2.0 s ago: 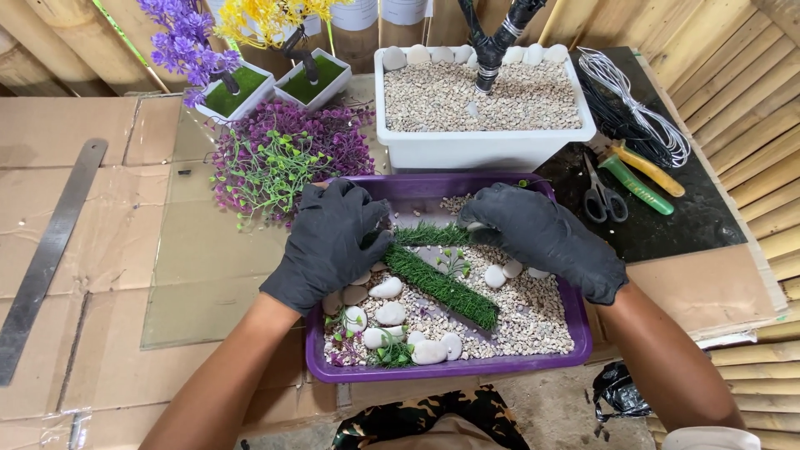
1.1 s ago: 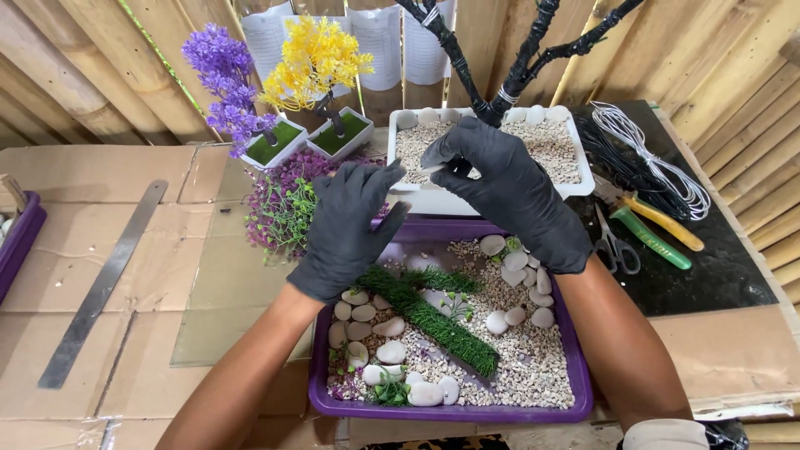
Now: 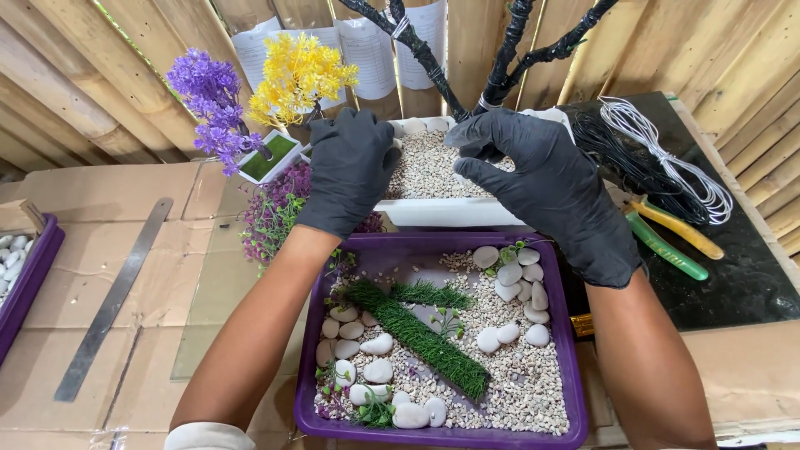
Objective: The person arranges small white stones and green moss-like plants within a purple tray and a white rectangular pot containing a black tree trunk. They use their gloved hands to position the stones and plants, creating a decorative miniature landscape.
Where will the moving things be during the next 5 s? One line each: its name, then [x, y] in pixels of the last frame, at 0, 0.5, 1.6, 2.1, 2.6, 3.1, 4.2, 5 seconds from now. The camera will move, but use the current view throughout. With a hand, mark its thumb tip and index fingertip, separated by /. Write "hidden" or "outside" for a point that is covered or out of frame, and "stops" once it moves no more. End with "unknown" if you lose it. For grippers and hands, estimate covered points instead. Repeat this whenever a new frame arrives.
white round stone: hidden hidden hidden hidden hidden [454, 257] [386, 177] [395, 172]
left hand: [395, 150]/[388, 137] [376, 149]/[399, 138] [410, 188]/[404, 137] [412, 198]/[397, 139] [410, 197]/[393, 145] [405, 198]/[375, 135] [408, 205]/[365, 140] [406, 205]/[376, 141]
right hand: [454, 159]/[454, 141] [461, 166]/[459, 140] [475, 185]/[464, 159] [476, 262]/[480, 254] [472, 263]/[481, 257] [451, 261]/[462, 257] [379, 183]/[375, 168] [415, 148]/[416, 141]

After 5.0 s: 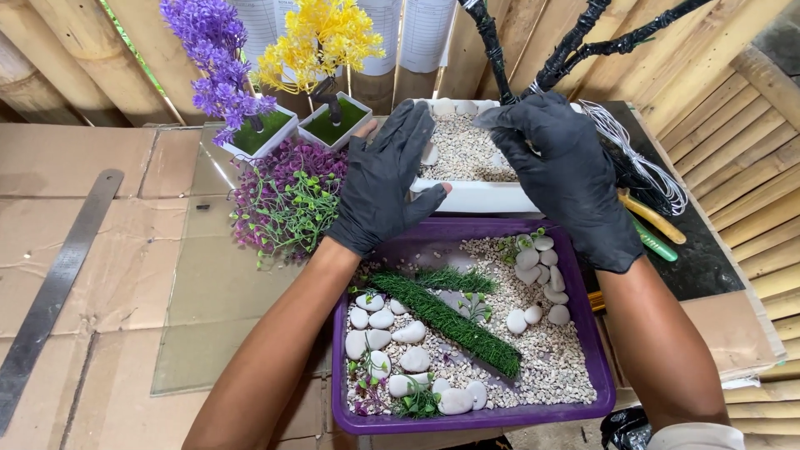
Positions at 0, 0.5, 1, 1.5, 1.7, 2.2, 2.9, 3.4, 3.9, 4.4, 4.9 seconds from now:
white flat stone: [528, 257] [528, 257] [526, 269] [533, 264] [535, 263] [487, 180] [436, 170] [434, 171] [437, 175] [433, 173] [429, 175]
left hand: [457, 186]/[433, 117] [457, 187]/[441, 130] [455, 183]/[447, 135] [453, 184]/[443, 128] [453, 185]/[443, 126] [461, 200]/[440, 120] [456, 195]/[437, 123] [451, 195]/[444, 136] stops
right hand: [488, 127]/[490, 119] [517, 174]/[524, 160] [549, 274]/[517, 249] [541, 269]/[522, 246] [541, 261]/[516, 247] [501, 185]/[502, 167] [448, 162]/[452, 157] [443, 164]/[448, 159] [450, 175]/[458, 165] [440, 171]/[441, 163] [435, 168]/[437, 160]

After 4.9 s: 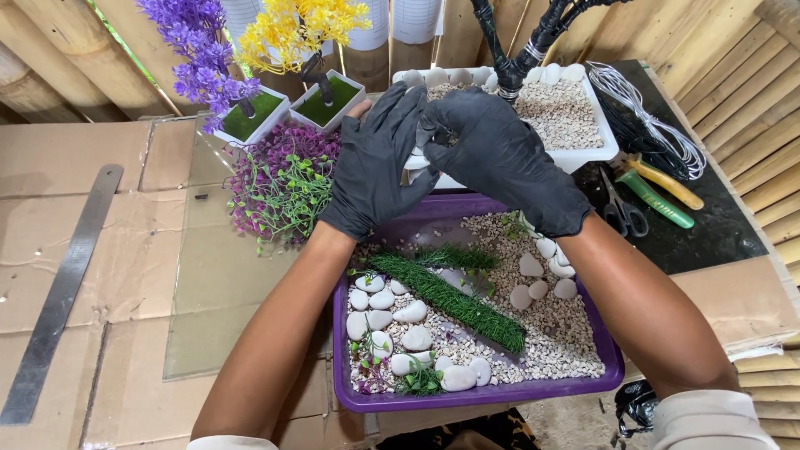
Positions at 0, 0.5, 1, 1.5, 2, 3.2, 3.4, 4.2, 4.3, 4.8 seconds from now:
left hand: [442, 168]/[430, 104] [442, 163]/[434, 91] [441, 160]/[443, 105] [441, 160]/[442, 120] [443, 161]/[439, 112] [398, 293]/[420, 251] [386, 311]/[397, 258] [406, 306]/[393, 298] [441, 360]/[439, 335] [458, 330]/[458, 323]
right hand: [424, 142]/[425, 133] [485, 110]/[469, 99] [507, 119]/[488, 111] [507, 121]/[497, 116] [549, 234]/[526, 206] [531, 233]/[522, 214] [516, 223]/[522, 208] [577, 254]/[563, 194] [567, 272]/[544, 213] [514, 323]/[497, 298]

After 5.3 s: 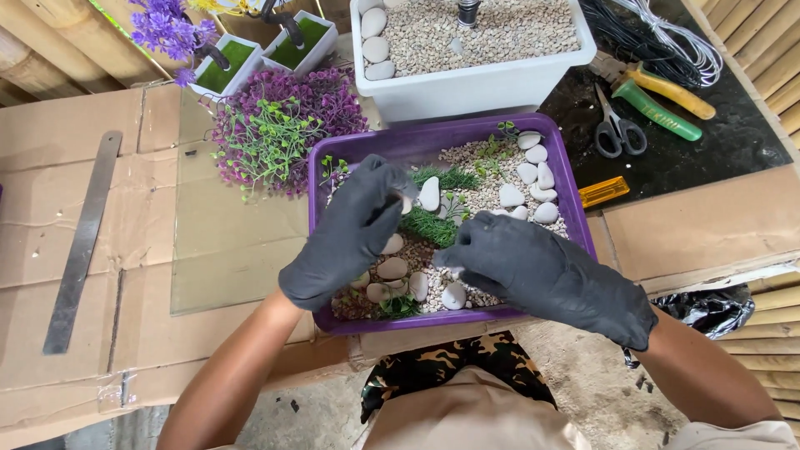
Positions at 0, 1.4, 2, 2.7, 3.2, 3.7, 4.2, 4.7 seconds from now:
long artificial grass strip: [428, 226] [428, 226] [428, 226] [428, 226] [428, 226] [437, 242] [436, 227] [436, 227]
left hand: [395, 202]/[415, 191] [336, 292]/[369, 251] [350, 272]/[337, 268] [343, 260]/[335, 229] [342, 254]/[338, 239] [341, 251]/[333, 198] [297, 218]/[295, 169] [327, 205]/[310, 181]
right hand: [460, 273]/[456, 264] [445, 267]/[430, 256] [414, 276]/[432, 278] [406, 241]/[403, 260] [410, 215]/[374, 219] [382, 226]/[377, 210] [348, 210]/[337, 193] [408, 167]/[409, 153]

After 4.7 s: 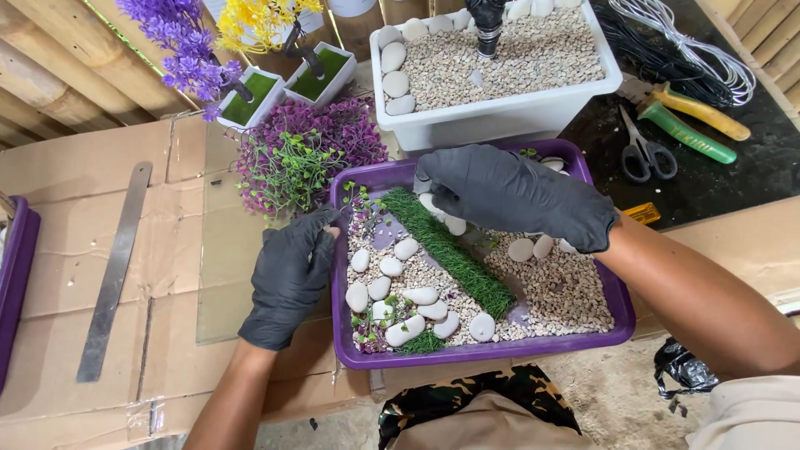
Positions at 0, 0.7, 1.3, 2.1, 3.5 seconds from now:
white flat stone: hidden [424, 209] [410, 200] [414, 207] [405, 212]
white smooth stone: [431, 204] [449, 195] [464, 187] [587, 3] [578, 11]
left hand: [349, 236]/[333, 213] [426, 212]/[418, 218] [416, 203]/[416, 193] [415, 216]/[417, 199] [403, 222]/[409, 202]
right hand: [430, 202]/[431, 187] [470, 235]/[471, 218] [475, 186]/[482, 186] [589, 5]/outside [590, 13]/outside

